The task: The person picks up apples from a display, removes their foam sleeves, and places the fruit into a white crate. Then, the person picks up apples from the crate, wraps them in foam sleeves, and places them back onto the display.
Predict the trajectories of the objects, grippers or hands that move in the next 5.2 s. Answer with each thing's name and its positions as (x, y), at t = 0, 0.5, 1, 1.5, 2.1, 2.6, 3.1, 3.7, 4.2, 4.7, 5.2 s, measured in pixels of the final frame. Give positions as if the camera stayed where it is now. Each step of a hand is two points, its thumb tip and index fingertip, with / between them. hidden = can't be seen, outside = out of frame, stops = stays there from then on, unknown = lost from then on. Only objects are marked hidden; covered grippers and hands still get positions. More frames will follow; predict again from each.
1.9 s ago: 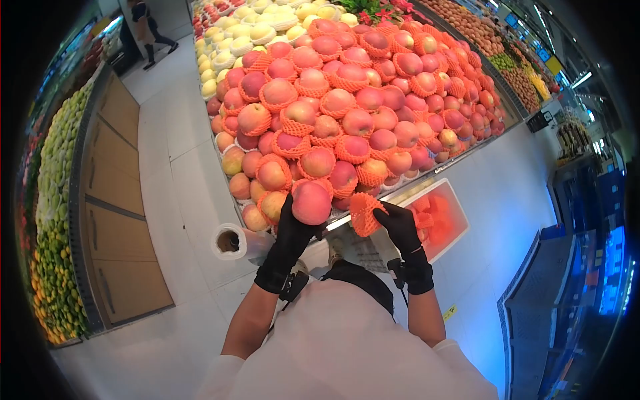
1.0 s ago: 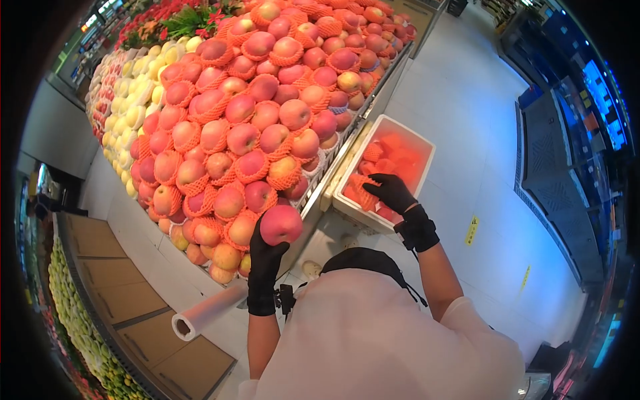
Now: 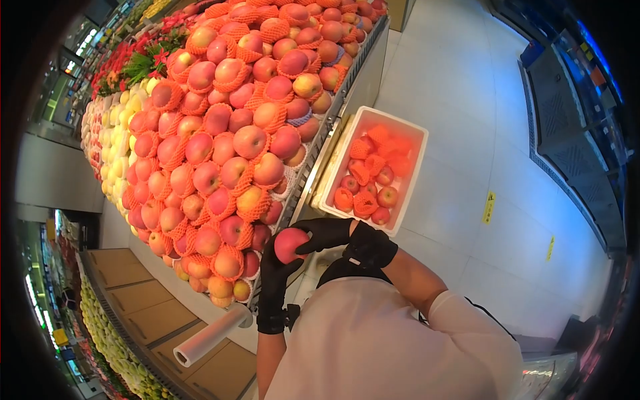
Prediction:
bare red apple: (291, 245) (307, 228) (385, 172) (393, 154) (401, 159) (401, 159) (401, 159) (401, 159) (401, 159) (401, 159) hidden
left hand: (300, 262)/(283, 235) (301, 250)/(289, 229) (277, 259)/(272, 244) (282, 260)/(277, 249) (288, 257)/(286, 248) (296, 250)/(295, 242) (283, 257)/(286, 249) (262, 276)/(261, 265) (242, 287)/(245, 279) (240, 287)/(241, 280) (216, 295)/(220, 286)
right hand: (299, 252)/(290, 235) (317, 229)/(310, 219) (379, 181)/(389, 164) (385, 156)/(397, 146) (386, 160)/(392, 157) (381, 169)/(384, 168) (377, 186)/(378, 185) (388, 186)/(391, 188) (384, 185)/(381, 175) (381, 187)/(381, 185) (366, 186)/(363, 177)

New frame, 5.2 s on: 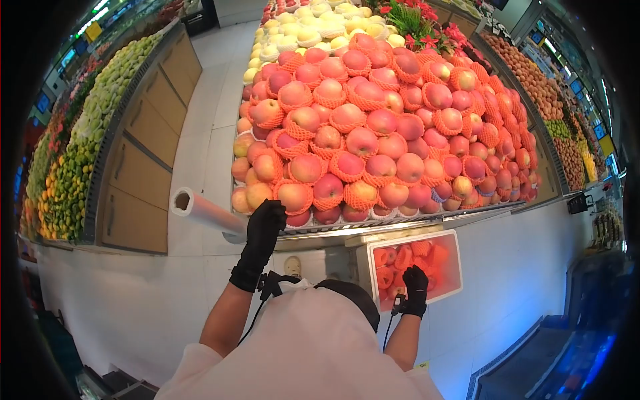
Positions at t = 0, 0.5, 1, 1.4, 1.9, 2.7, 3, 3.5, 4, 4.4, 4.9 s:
red apple in orange foam sleeve: (407, 65) (407, 65) (407, 65) (407, 65) (407, 65) (413, 58) (409, 74) (367, 130) (313, 153) (298, 177) (295, 179)
left hand: (267, 205)/(278, 205) (261, 197)/(271, 197) (266, 185)/(276, 185) (272, 185)/(281, 185) (274, 185)/(280, 184) (259, 186)/(267, 185) (260, 188)/(268, 185) (263, 181)/(270, 176) (281, 173)/(288, 161) (288, 188)/(289, 172) (277, 184)/(280, 166)
right hand: (405, 273)/(410, 266) (416, 250)/(419, 246) (425, 175)/(423, 178) (410, 116)/(417, 107) (398, 77)/(420, 64) (405, 60)/(419, 61) (403, 78)/(415, 72) (358, 143)/(377, 118) (306, 172)/(323, 139) (292, 197)/(312, 158) (281, 200)/(315, 161)

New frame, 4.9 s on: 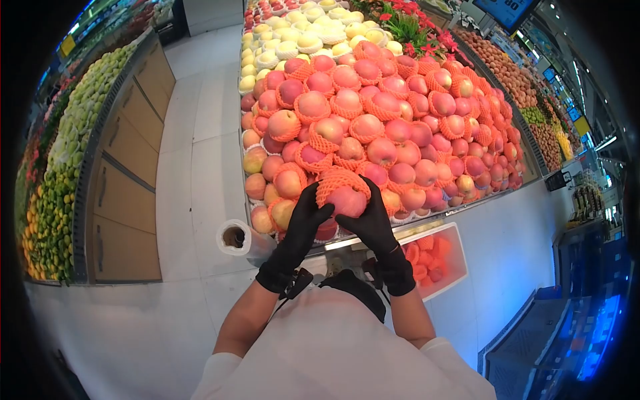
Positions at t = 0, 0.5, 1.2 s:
right hand: (336, 220)/(362, 178) (342, 233)/(363, 185) (329, 222)/(357, 185)

